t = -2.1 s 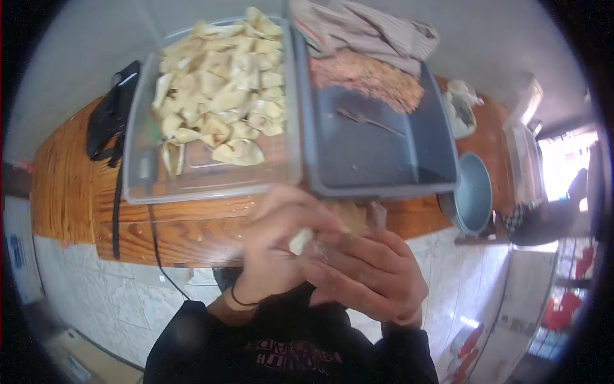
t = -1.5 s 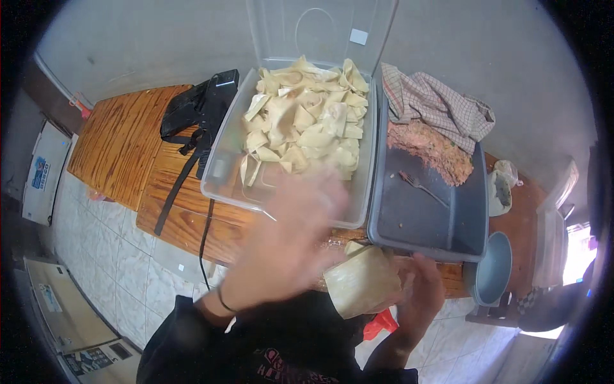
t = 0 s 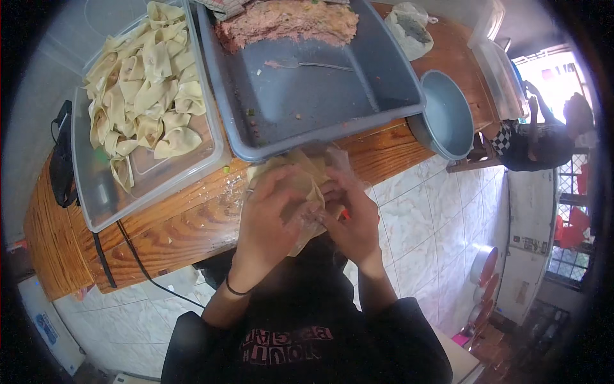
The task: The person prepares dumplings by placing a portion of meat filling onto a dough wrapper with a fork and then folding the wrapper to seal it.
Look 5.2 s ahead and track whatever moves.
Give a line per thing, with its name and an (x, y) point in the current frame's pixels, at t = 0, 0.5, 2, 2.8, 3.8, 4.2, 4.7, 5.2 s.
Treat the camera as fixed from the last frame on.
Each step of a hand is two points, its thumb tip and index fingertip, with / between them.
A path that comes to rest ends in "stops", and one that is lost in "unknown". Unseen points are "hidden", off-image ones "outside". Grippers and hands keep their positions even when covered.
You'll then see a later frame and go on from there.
square dough wrapper: (299, 190) (300, 190) (302, 159) (301, 195) (289, 194) (277, 193) (249, 262) (158, 323)
left hand: (304, 207)/(299, 195) (306, 205)/(304, 196) (303, 211)/(305, 203) (301, 202)/(304, 195) (275, 236)/(275, 237) (290, 208)/(275, 193) (263, 295)/(254, 269) (206, 334)/(209, 293)
right hand: (315, 213)/(328, 171) (311, 214)/(328, 171) (322, 217)/(314, 184) (322, 212)/(318, 170) (320, 200)/(323, 167) (311, 208)/(311, 172) (318, 200)/(317, 167) (245, 299)/(211, 238)

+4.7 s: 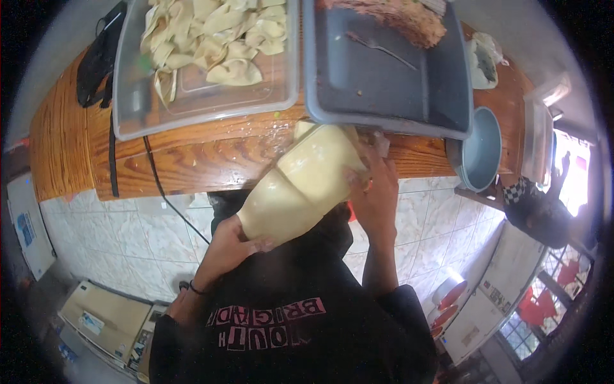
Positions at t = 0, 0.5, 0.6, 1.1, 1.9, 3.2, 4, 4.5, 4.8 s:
metal fork: (381, 49) (381, 49) (381, 49) (384, 52) (328, 19) (338, 14) (357, 40) (318, 128) (333, 110)
square dough wrapper: (278, 209) (215, 240) (209, 267) (217, 171) (177, 170) (171, 171) (169, 158) (246, 88) (243, 105)
left hand: (270, 240)/(268, 214) (215, 267)/(230, 228) (207, 281)/(229, 253) (193, 144)/(247, 119) (139, 153)/(170, 115) (121, 168)/(164, 112) (108, 156)/(178, 87) (177, 55)/(264, 5) (200, 62)/(282, 30)
right hand: (350, 174)/(360, 146) (268, 243)/(259, 179) (244, 266)/(207, 206) (398, 63)/(409, 48) (338, 28)/(342, 30) (353, 21)/(353, 23) (384, 48)/(376, 41) (367, 174)/(342, 134) (405, 138)/(364, 108)

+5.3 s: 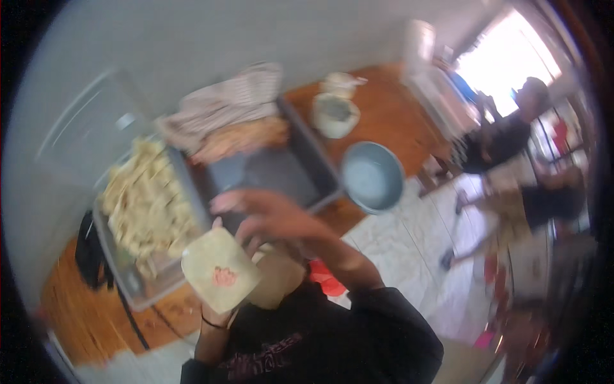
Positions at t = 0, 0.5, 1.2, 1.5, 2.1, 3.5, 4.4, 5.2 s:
metal fork: (247, 222) (251, 200) stops
square dough wrapper: (221, 270) (240, 253) (220, 278) (217, 273) (207, 277) (237, 240) (218, 256) (234, 252)
left hand: (196, 253)/(220, 222) (219, 226)/(239, 203) (181, 259)/(218, 234) (180, 258)/(210, 230) (177, 255)/(212, 224) (241, 238)/(235, 227) (218, 257)/(215, 240) (233, 258)/(219, 245)
right hand: (239, 232)/(225, 205) (356, 195)/(368, 191) (235, 252)/(215, 215) (214, 235)/(201, 206) (234, 298)/(213, 294) (321, 203)/(329, 192) (231, 250)/(222, 208) (237, 246)/(227, 223)

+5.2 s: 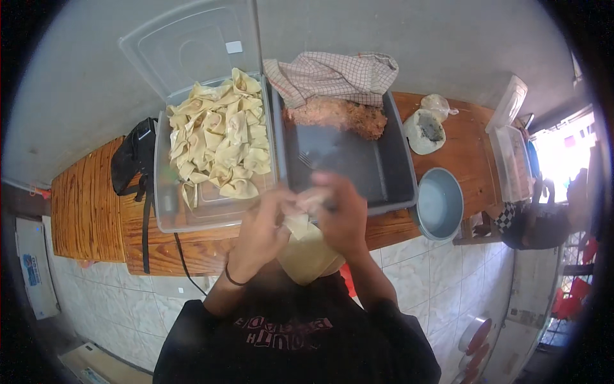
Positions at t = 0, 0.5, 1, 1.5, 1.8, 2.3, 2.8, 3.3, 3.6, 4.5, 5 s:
metal fork: (315, 166) (315, 166) (315, 166) (315, 166) (315, 166) (315, 166) (315, 166) (315, 166) (324, 172) (300, 132) (296, 129)
square dough wrapper: (303, 211) (265, 264) hidden hidden hidden hidden hidden hidden hidden hidden hidden
square dough wrapper: (308, 257) (308, 257) (308, 257) (325, 249) (317, 245) (318, 252) (234, 253) (254, 238) (193, 205) (177, 194) (181, 198)
left hand: (295, 217)/(290, 199) (260, 249)/(268, 228) (328, 270)/(340, 248) (315, 263)/(314, 254) (312, 266)/(310, 255) (302, 262)/(304, 253) (183, 240)/(208, 221) (214, 235)/(243, 214) (169, 206)/(187, 180) (158, 197)/(171, 171) (158, 198)/(171, 176)
right hand: (308, 206)/(311, 181) (283, 251)/(277, 227) (383, 220)/(391, 204) (331, 263)/(340, 247) (321, 262)/(333, 240) (322, 263)/(336, 235) (305, 267)/(313, 230) (307, 204)/(315, 181) (333, 174)/(335, 166) (307, 138)/(308, 137) (307, 137)/(310, 137)

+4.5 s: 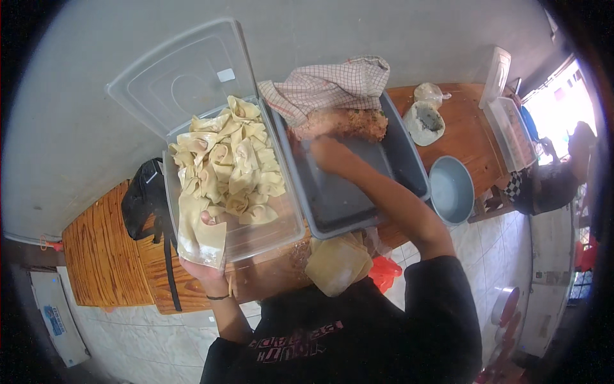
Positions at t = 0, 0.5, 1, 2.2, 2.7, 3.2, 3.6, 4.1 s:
metal fork: (307, 146) (303, 144) (317, 212) (321, 218) (325, 211) (361, 170) (324, 215) (361, 172)
square dough wrapper: (202, 231) (206, 233) (273, 204) (266, 230) (295, 212) (312, 214) (306, 210) (315, 216)
left hand: (183, 236)/(190, 210) (181, 236)/(191, 213) (239, 194)/(278, 157) (240, 221)/(283, 179) (303, 211)/(296, 191) (309, 219)/(304, 190) (307, 215)/(304, 192) (296, 225)/(303, 201)
right hand: (316, 151)/(316, 150) (316, 150)/(318, 149) (338, 224)/(320, 207) (350, 231)/(330, 214) (360, 234)/(340, 209) (371, 184)/(362, 171) (360, 231)/(340, 211) (367, 178)/(368, 167)

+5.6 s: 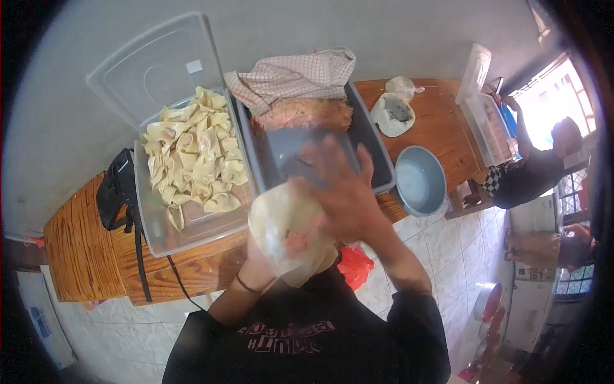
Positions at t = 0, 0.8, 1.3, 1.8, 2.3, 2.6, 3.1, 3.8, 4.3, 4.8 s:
square dough wrapper: (289, 228) (250, 213) (253, 184) (277, 202) (284, 212) (286, 190) (276, 206) (271, 211) (266, 207) (238, 260)
left hand: (261, 202)/(299, 190) (225, 189)/(269, 167) (257, 191)/(268, 174) (244, 209)/(244, 194) (283, 205)/(284, 189) (286, 189)/(284, 176) (282, 199)/(280, 183) (277, 207)/(276, 185) (254, 209)/(254, 195) (232, 253)/(236, 233)
right hand: (310, 211)/(306, 174) (273, 248)/(247, 235) (280, 185)/(280, 163) (293, 199)/(299, 155) (291, 203)/(283, 187) (400, 176)/(413, 171) (305, 200)/(304, 164) (291, 188)/(283, 159) (270, 204)/(258, 180) (265, 255)/(250, 229)

